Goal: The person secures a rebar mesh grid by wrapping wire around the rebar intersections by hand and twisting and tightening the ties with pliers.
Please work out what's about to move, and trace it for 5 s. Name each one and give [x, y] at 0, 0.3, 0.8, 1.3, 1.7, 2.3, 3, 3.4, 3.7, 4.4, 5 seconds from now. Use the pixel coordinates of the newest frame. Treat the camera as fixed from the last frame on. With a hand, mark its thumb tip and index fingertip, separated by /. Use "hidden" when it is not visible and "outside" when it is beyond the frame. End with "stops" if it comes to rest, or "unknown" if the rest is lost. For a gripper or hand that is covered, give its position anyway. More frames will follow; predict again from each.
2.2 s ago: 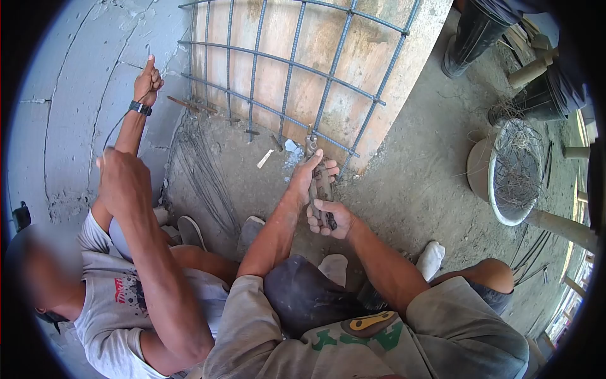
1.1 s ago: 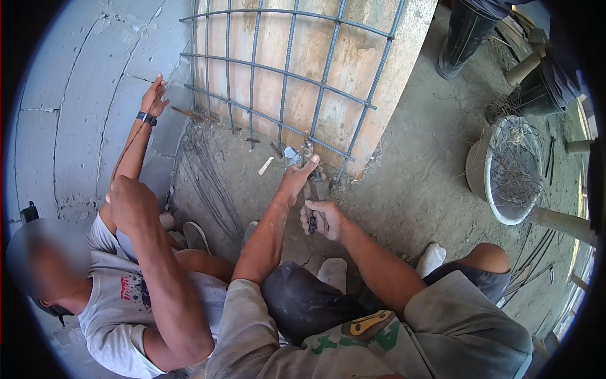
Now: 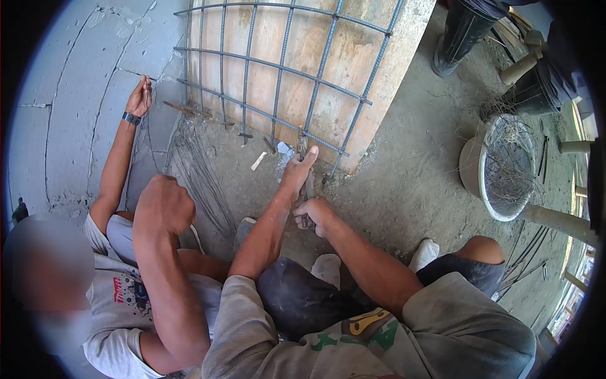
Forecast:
metal pliers: [307, 180] [309, 179] [313, 182] [314, 187] [339, 203] hidden hidden [356, 193] stops
left hand: [315, 151]/[312, 162] [313, 157]/[316, 152] [309, 156]/[320, 158] [303, 159]/[302, 168] [317, 179]/[321, 186] [314, 165]/[325, 165] [293, 142]/[296, 142] [288, 145]/[293, 143] [292, 155]/[293, 149] [295, 151]/[301, 154] [299, 149]/[302, 159]
right hand: [297, 205]/[297, 209] [294, 200]/[296, 209] [304, 203]/[298, 215] [314, 202]/[309, 214] [342, 218]/[342, 214] [321, 182]/[315, 191] [318, 167]/[321, 161] [316, 167]/[319, 163] [311, 173]/[312, 170] [305, 176]/[311, 176] [294, 200]/[295, 193]

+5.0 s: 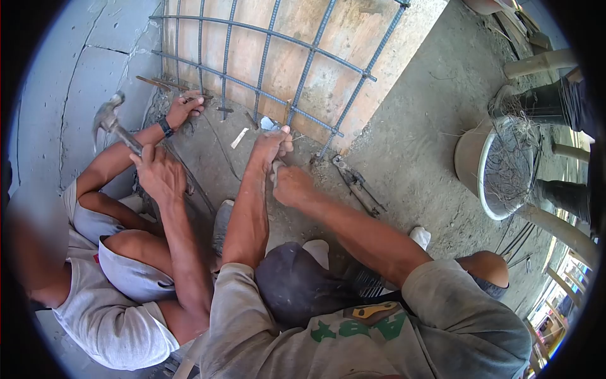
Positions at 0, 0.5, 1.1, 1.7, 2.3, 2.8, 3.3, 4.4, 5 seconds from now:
metal pliers: [357, 185] [349, 180] [327, 189] [306, 188] [310, 182] [309, 186] [307, 186] [305, 185] [304, 191]
left hand: [287, 126]/[289, 137] [289, 127]/[287, 137] [282, 131]/[279, 126] [283, 131]/[279, 126] [282, 131]/[279, 127] [283, 131]/[280, 128] [299, 140]/[306, 147] [303, 144]/[297, 155] [302, 148]/[310, 156]
right hand: [281, 184]/[281, 175] [357, 206]/[365, 181] [324, 200]/[323, 195] [303, 187]/[300, 171] [309, 182]/[304, 166] [298, 183]/[298, 185] [300, 168]/[292, 188] [297, 208]/[311, 202] [305, 199]/[299, 214]

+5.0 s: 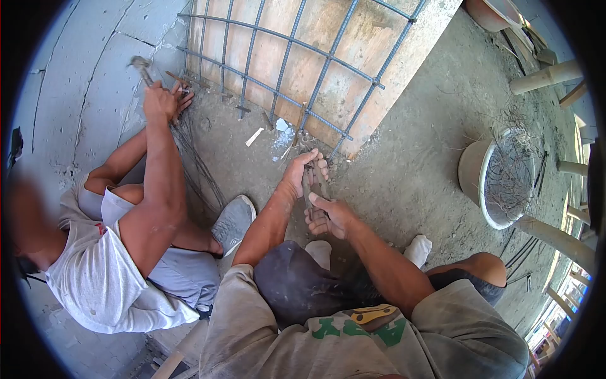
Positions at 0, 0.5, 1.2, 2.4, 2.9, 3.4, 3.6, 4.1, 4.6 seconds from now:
left hand: [313, 148]/[320, 157] [320, 149]/[315, 169] [310, 145]/[328, 152] [309, 147]/[326, 158] [317, 146]/[322, 163] [314, 145]/[326, 151] [316, 147]/[322, 154] [313, 142]/[322, 156] [305, 146]/[312, 160]
right hand: [313, 195]/[306, 210] [308, 204]/[314, 207] [325, 186]/[311, 201] [319, 196]/[310, 202] [313, 207]/[326, 206] [317, 195]/[310, 210] [313, 203]/[319, 208] [319, 202]/[330, 203] [324, 195]/[323, 196]

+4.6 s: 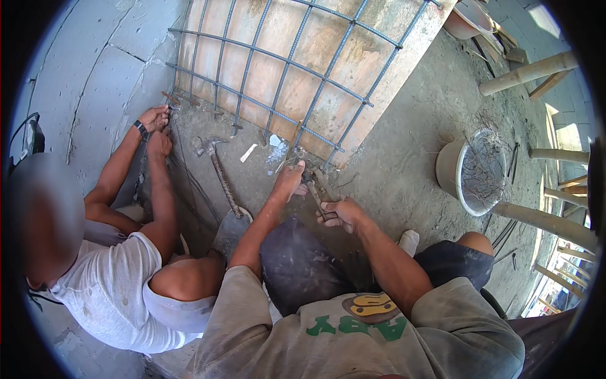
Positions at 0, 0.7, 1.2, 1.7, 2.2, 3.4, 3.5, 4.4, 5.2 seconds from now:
metal pliers: [317, 189] [361, 212] hidden hidden hidden hidden hidden hidden hidden
long bent tie wire: hidden [294, 156] [365, 124] [375, 156] [451, 88] outside outside outside outside
left hand: [301, 160]/[306, 171] [279, 133]/[289, 143] [353, 98]/[377, 112] [336, 110]/[362, 116] [339, 201]/[314, 205] [361, 284]/[350, 306] [354, 286]/[344, 307] [441, 216]/[425, 224] [457, 187]/[440, 188]
right hand: [323, 202]/[321, 203] [374, 218]/[378, 202] [369, 168]/[372, 147] [390, 164]/[378, 162] [459, 79]/[451, 83] [450, 1]/outside [445, 0]/outside outside outside

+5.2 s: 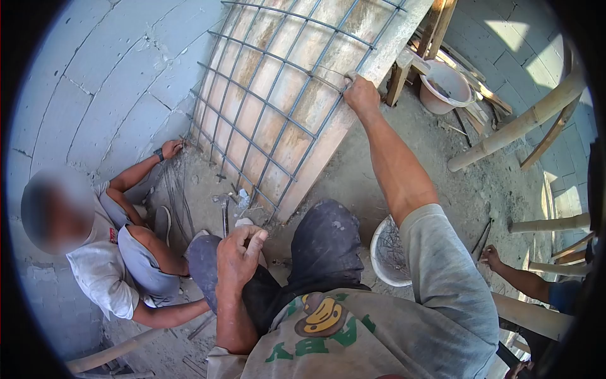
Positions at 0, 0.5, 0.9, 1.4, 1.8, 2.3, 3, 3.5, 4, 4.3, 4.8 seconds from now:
long bent tie wire: [331, 76] [334, 75] [331, 74] [332, 75] [331, 69] [346, 72] [340, 42] [343, 46] [330, 51] [325, 49] [333, 55]
left hand: [264, 235]/[258, 234] [265, 227]/[262, 226] [256, 219]/[253, 219] [250, 194]/[248, 194] [204, 173]/[205, 175] [246, 130]/[247, 133] [321, 40]/[322, 46] [329, 33]/[333, 36] [317, 27]/[322, 30] [320, 25]/[324, 27] [345, 25]/[342, 20]
right hand: [349, 87]/[347, 76] [349, 86]/[348, 77] [347, 88]/[348, 78] [347, 80]/[347, 75] [347, 81]/[346, 73] [369, 87]/[366, 80] [349, 49]/[351, 47] [352, 46]/[352, 48] [340, 36]/[338, 37] [333, 35]/[331, 34] [331, 41]/[326, 43]

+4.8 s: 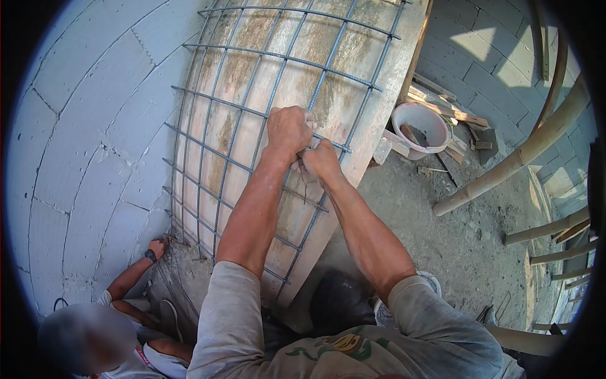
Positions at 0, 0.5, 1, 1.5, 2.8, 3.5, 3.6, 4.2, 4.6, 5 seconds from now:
long bent tie wire: [303, 166] [302, 165] [299, 161] [309, 155] [325, 150] [328, 147] [326, 148] [327, 144] [306, 127] [300, 133]
left hand: [311, 123]/[306, 115] [297, 131]/[289, 126] [299, 133]/[302, 136] [310, 138]/[307, 136] [308, 126]/[310, 134] [310, 123]/[311, 138] [309, 125]/[311, 140] [307, 125]/[310, 132] [305, 124]/[310, 131] [293, 124]/[304, 130]
right hand: [298, 149]/[293, 149] [312, 146]/[311, 134] [313, 131]/[316, 125] [296, 130]/[298, 123] [317, 118]/[324, 110] [319, 121]/[321, 125] [313, 128]/[311, 131] [304, 104]/[301, 120] [297, 115]/[300, 120] [298, 128]/[312, 130]

